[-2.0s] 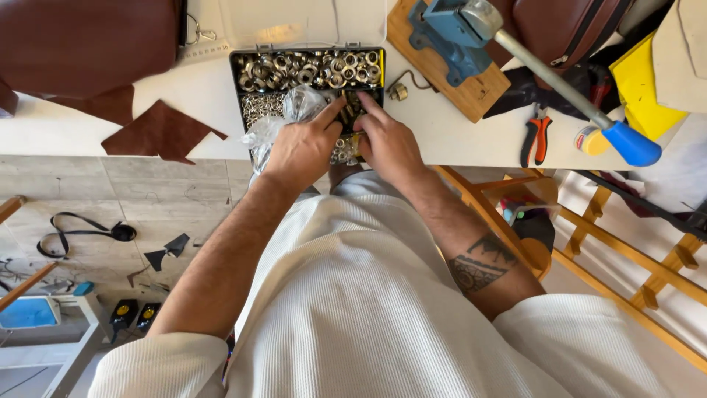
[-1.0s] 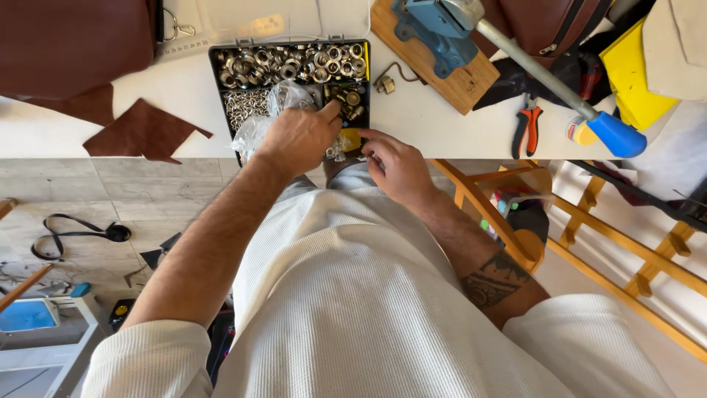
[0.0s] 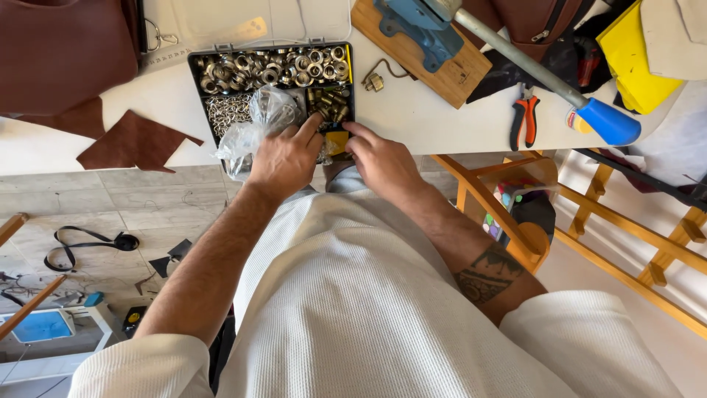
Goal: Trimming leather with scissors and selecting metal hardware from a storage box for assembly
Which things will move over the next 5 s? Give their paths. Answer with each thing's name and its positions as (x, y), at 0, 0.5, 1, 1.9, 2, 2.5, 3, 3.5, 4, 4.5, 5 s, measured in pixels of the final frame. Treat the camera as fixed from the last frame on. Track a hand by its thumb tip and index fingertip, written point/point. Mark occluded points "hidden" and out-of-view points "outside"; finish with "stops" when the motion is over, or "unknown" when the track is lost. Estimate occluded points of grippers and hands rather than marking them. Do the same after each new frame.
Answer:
left hand: (310, 144)/(313, 146) (311, 147)/(310, 150) (312, 133)/(316, 139) (276, 117)/(287, 107) (274, 121)/(285, 110) (277, 124)/(286, 116) (276, 126)/(283, 120) (304, 142)/(292, 145) (299, 157)/(304, 150) (295, 159)/(296, 158) (302, 162)/(317, 153)
right hand: (357, 154)/(350, 150) (349, 143)/(336, 122) (348, 151)/(341, 147) (341, 169)/(334, 166) (344, 166)/(337, 160) (332, 163)/(328, 159) (346, 158)/(343, 153) (372, 132)/(366, 124) (336, 157)/(320, 141) (356, 152)/(346, 147) (345, 155)/(338, 151)

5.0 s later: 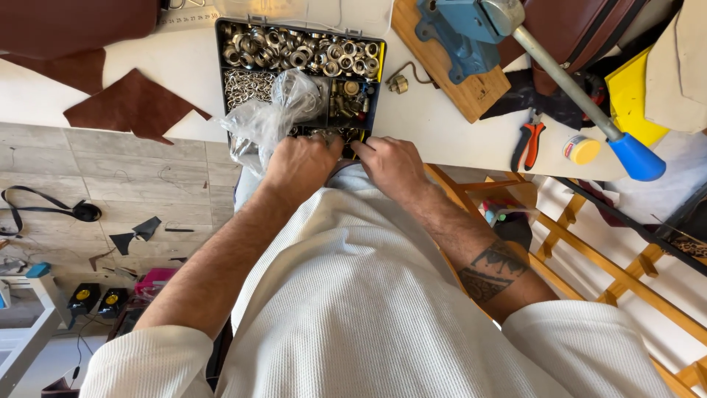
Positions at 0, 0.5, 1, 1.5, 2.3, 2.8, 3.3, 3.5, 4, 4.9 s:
black hardware storage box: (299, 88) (298, 91) (293, 83) (278, 57) (282, 44) stops
small plastic bag of metal rings: (328, 137) (321, 141) (311, 134) (290, 116) (280, 114) (271, 110) (289, 105) stops
yellow plastic divider: (362, 143) (360, 146) (356, 140) (333, 132) (329, 122) (327, 115) stops
small silver wire clasp: hidden hidden hidden hidden hidden (350, 127) (370, 119) (361, 114) stops
left hand: (317, 153)/(332, 146) (308, 153)/(318, 149) (299, 148)/(309, 140) (281, 129)/(292, 118) (280, 134)/(291, 120) (276, 128)/(286, 123) (275, 119)/(295, 116) (277, 123)/(295, 120) (286, 131)/(293, 114) (302, 120)/(299, 115)
right hand: (362, 153)/(355, 148) (371, 155)/(361, 147) (364, 148)/(354, 142) (343, 132)/(337, 125) (327, 122)/(329, 124) (366, 127)/(361, 126) (385, 119)/(383, 118) (371, 113)/(369, 115) (371, 116)/(374, 114) (364, 115)/(364, 115)

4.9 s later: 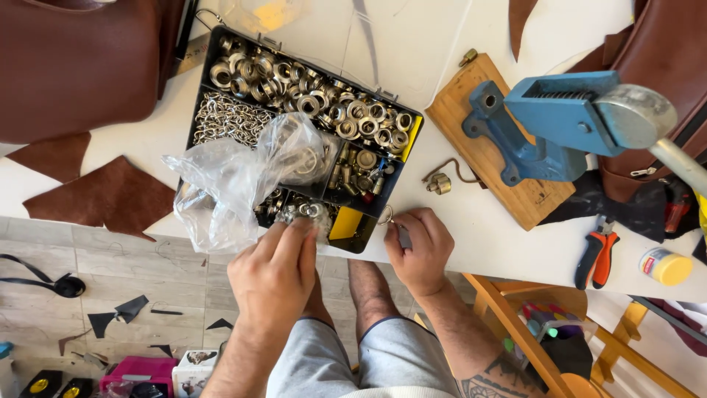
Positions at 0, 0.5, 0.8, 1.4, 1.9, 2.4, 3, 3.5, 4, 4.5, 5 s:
small plastic bag of metal rings: (305, 217) (277, 220) (267, 219) (302, 218) (291, 225) (290, 227) (315, 217) (326, 220) (323, 226) stops
yellow plastic divider: (346, 223) (346, 223) (346, 223) (346, 223) (341, 218) (352, 230) (359, 231) (367, 233) stops
small silver wire clasp: (387, 216) (388, 214) (389, 215) (404, 221) hidden hidden hidden hidden hidden hidden hidden
cylindrical steel press die: hidden hidden hidden hidden hidden hidden hidden hidden (329, 252) (351, 268) (357, 297)
small steel die tip: hidden hidden hidden hidden hidden hidden hidden hidden (401, 249) (379, 275) hidden
left hand: (315, 231)/(311, 224) (256, 222)/(256, 218) (248, 216)/(247, 210) (292, 229)/(291, 222) (264, 221)/(264, 217) (262, 222)/(262, 216) (321, 226)/(319, 226) (344, 243)/(332, 219) (301, 252)/(340, 218) (341, 274)/(354, 257) (347, 268)/(368, 291)
right hand: (394, 221)/(395, 221) (398, 222)/(395, 221) (400, 221)/(396, 221) (412, 224)/(413, 229) (351, 241)/(328, 209) (390, 240)/(367, 235) (366, 251)/(355, 235) (422, 226)/(401, 219) (395, 255)/(409, 240) (383, 283)/(389, 279) (374, 340)/(372, 325)

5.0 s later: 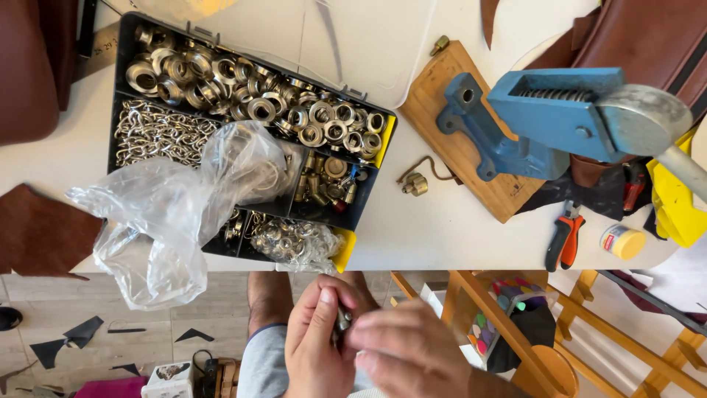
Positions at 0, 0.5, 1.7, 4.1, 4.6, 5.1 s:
cylindrical steel press die: (341, 322) (335, 318) hidden hidden hidden (231, 302)
round brass press die: (414, 184) hidden (408, 174) (415, 142) stops
left hand: (327, 291)/(353, 313) (332, 335)/(349, 310) (217, 278)/(197, 244) unknown
right hand: (366, 376)/(363, 358) (419, 185)/(417, 177) (398, 175)/(412, 162) (295, 275)/(325, 270) (292, 248)/(331, 239) (298, 234)/(346, 222)

